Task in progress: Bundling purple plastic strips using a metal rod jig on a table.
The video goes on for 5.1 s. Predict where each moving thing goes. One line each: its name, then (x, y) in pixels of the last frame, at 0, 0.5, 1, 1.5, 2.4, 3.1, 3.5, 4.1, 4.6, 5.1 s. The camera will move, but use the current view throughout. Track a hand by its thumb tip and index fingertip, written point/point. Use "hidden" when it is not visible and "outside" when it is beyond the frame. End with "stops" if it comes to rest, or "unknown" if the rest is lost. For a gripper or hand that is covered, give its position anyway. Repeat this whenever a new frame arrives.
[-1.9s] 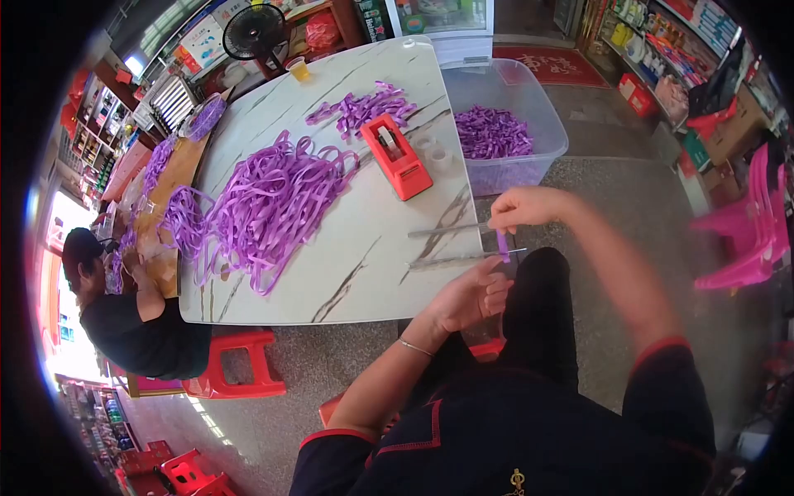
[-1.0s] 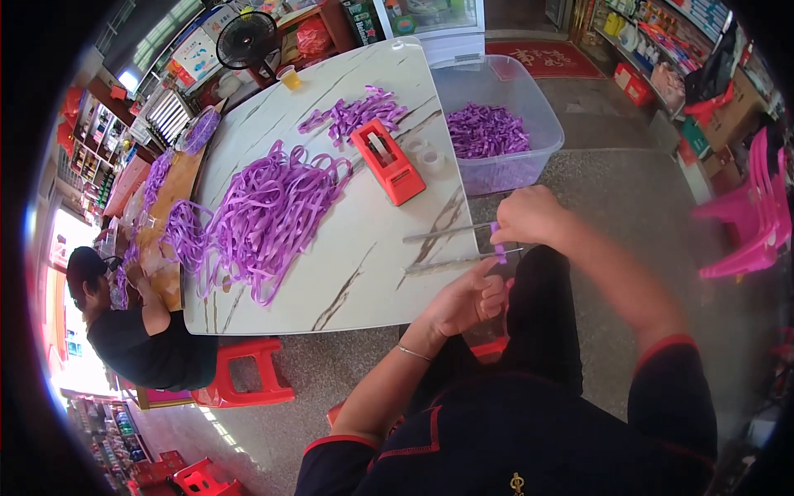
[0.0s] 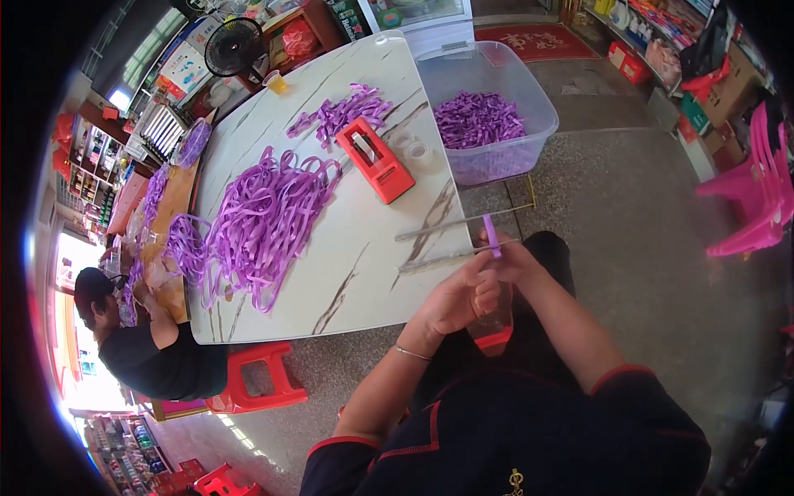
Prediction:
purple plastic strip: (493, 236) (492, 233) (492, 235) (492, 236) (491, 234) (491, 236) (491, 236) (547, 238) (512, 253) (504, 252)
left hand: (481, 275)/(501, 252) (483, 276)/(501, 251) (484, 278)/(499, 251) (485, 278)/(505, 254) (484, 280)/(500, 251) (482, 280)/(502, 250) (483, 273)/(503, 250) (499, 270)/(517, 254) (498, 260)/(504, 244) (488, 261)/(489, 242)
right hand: (484, 231)/(480, 236) (512, 211)/(497, 230) (504, 227)/(499, 234) (491, 240)/(475, 241) (491, 229)/(511, 236) (485, 234)/(479, 239) (494, 219)/(477, 227) (538, 221)/(520, 222) (527, 250)/(506, 223) (507, 260)/(502, 238)

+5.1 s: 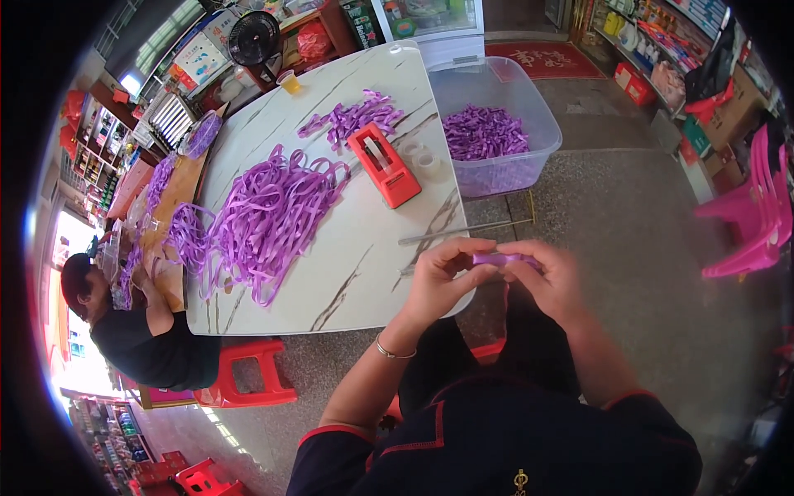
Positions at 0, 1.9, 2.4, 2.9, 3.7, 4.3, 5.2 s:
purple plastic strip: hidden (394, 263) (487, 285) (456, 265) (551, 286) (543, 281) (549, 280)
left hand: (488, 268)/(490, 249) (376, 265)/(362, 230) (374, 244)/(370, 223) (380, 273)/(382, 269) (542, 319)/(548, 274) (537, 278)/(539, 273) (553, 264)/(559, 275)
right hand: (506, 267)/(503, 246) (455, 304)/(446, 296) (571, 293)/(549, 273) (535, 263)/(514, 253) (558, 297)/(535, 263) (575, 269)/(573, 271) (606, 247)/(597, 255)

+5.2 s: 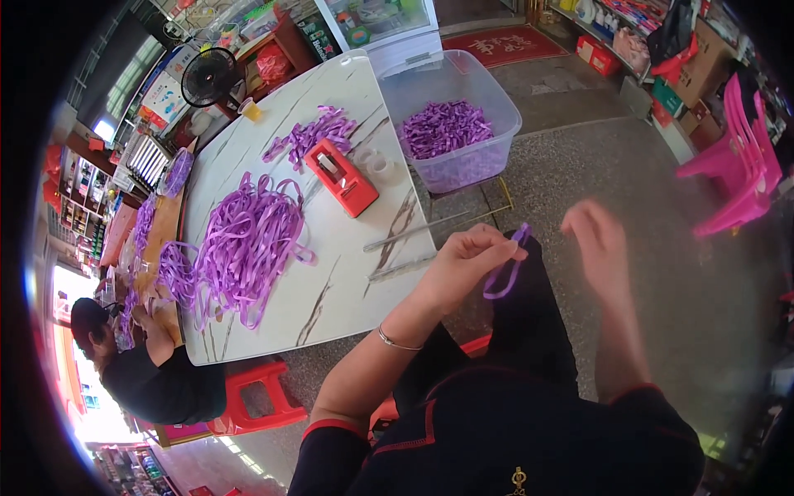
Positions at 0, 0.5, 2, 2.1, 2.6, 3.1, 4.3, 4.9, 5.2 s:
purple plastic strip: (509, 264) (500, 260) (485, 279) (465, 291) (452, 320) (442, 318) (473, 282) (454, 225) (453, 243)
left hand: (510, 247)/(519, 257) (475, 202)/(492, 216) (432, 301)/(428, 300) (433, 317)/(434, 309) (438, 312)/(434, 328) (420, 328)/(418, 324) (449, 269)/(451, 270) (437, 211)/(436, 207) (449, 218)/(441, 215)
right hand: (563, 221)/(557, 230) (505, 318)/(503, 317) (550, 295)/(552, 273) (524, 290)/(520, 260) (467, 290)/(457, 284) (453, 287)/(453, 317) (494, 270)/(495, 285) (461, 236)/(454, 241) (459, 243)/(452, 249)

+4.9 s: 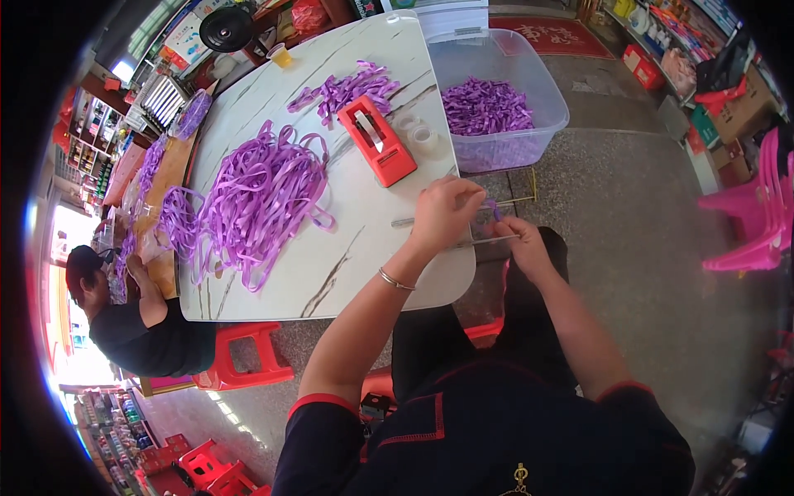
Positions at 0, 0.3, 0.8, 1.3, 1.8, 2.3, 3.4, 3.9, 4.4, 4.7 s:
purple plastic strip: (493, 213) (487, 232) (501, 285) (507, 305) (512, 310) (513, 173) (501, 271) (490, 202) (491, 231) (492, 228)
right hand: (497, 226)/(487, 229) (493, 233)/(483, 238) (510, 366)/(507, 365) (512, 404)/(506, 399) (520, 416)/(512, 408) (535, 128)/(503, 127) (513, 339)/(506, 333) (486, 155)/(473, 164) (495, 228)/(486, 232) (496, 248)/(493, 251)

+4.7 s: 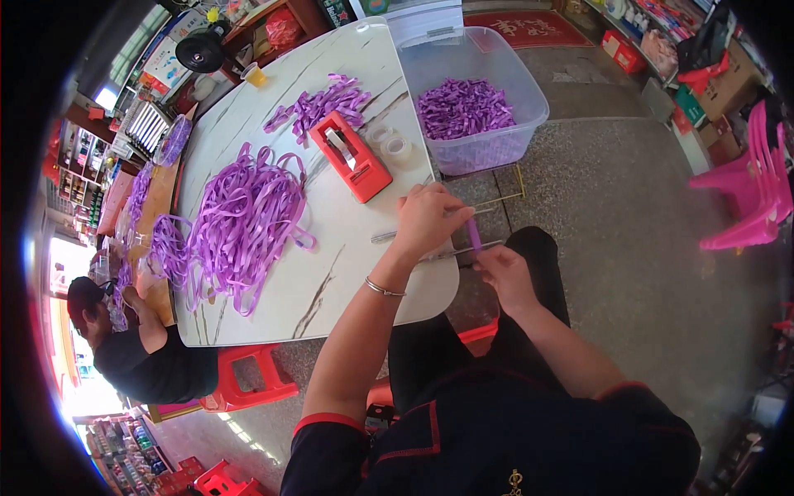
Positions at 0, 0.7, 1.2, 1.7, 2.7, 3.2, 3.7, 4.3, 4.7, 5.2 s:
left hand: (469, 215)/(461, 212) (468, 260)/(481, 254) (466, 269)/(477, 254) (459, 277)/(478, 256) (460, 283)/(485, 251) stops
right hand: (481, 255)/(479, 257) (482, 253)/(478, 258) (487, 252)/(485, 262) (372, 148)/(376, 149) (382, 185)/(392, 178) (469, 220)/(480, 221) (478, 234)/(488, 228) (482, 230)/(497, 209) (493, 216)/(485, 223) (474, 230)/(462, 233)

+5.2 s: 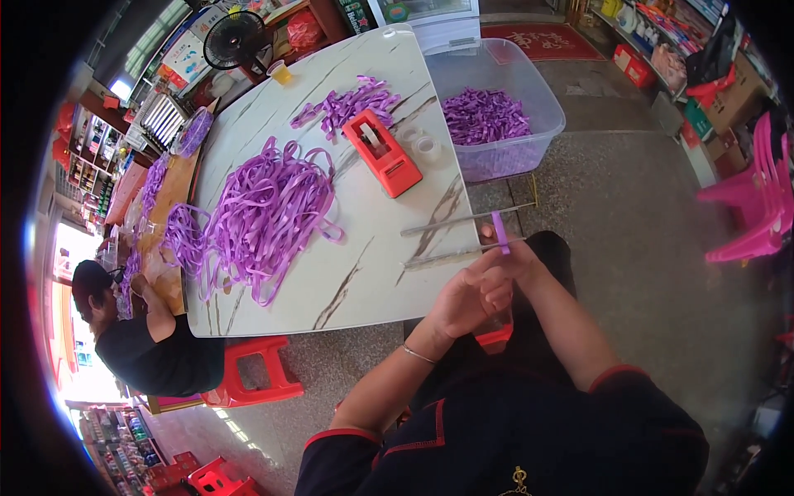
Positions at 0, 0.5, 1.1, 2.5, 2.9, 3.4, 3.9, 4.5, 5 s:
purple plastic strip: (501, 232) (502, 233) (500, 232) (499, 232) (501, 231) (505, 233) (534, 257) (472, 249) hidden
right hand: (496, 230)/(484, 232) (507, 222)/(500, 230) (508, 227)/(501, 232) (504, 227)/(508, 229) (486, 237)/(474, 239) (501, 215)/(492, 226) (534, 243)/(522, 272) (491, 257)/(485, 245) (455, 283)/(450, 275)

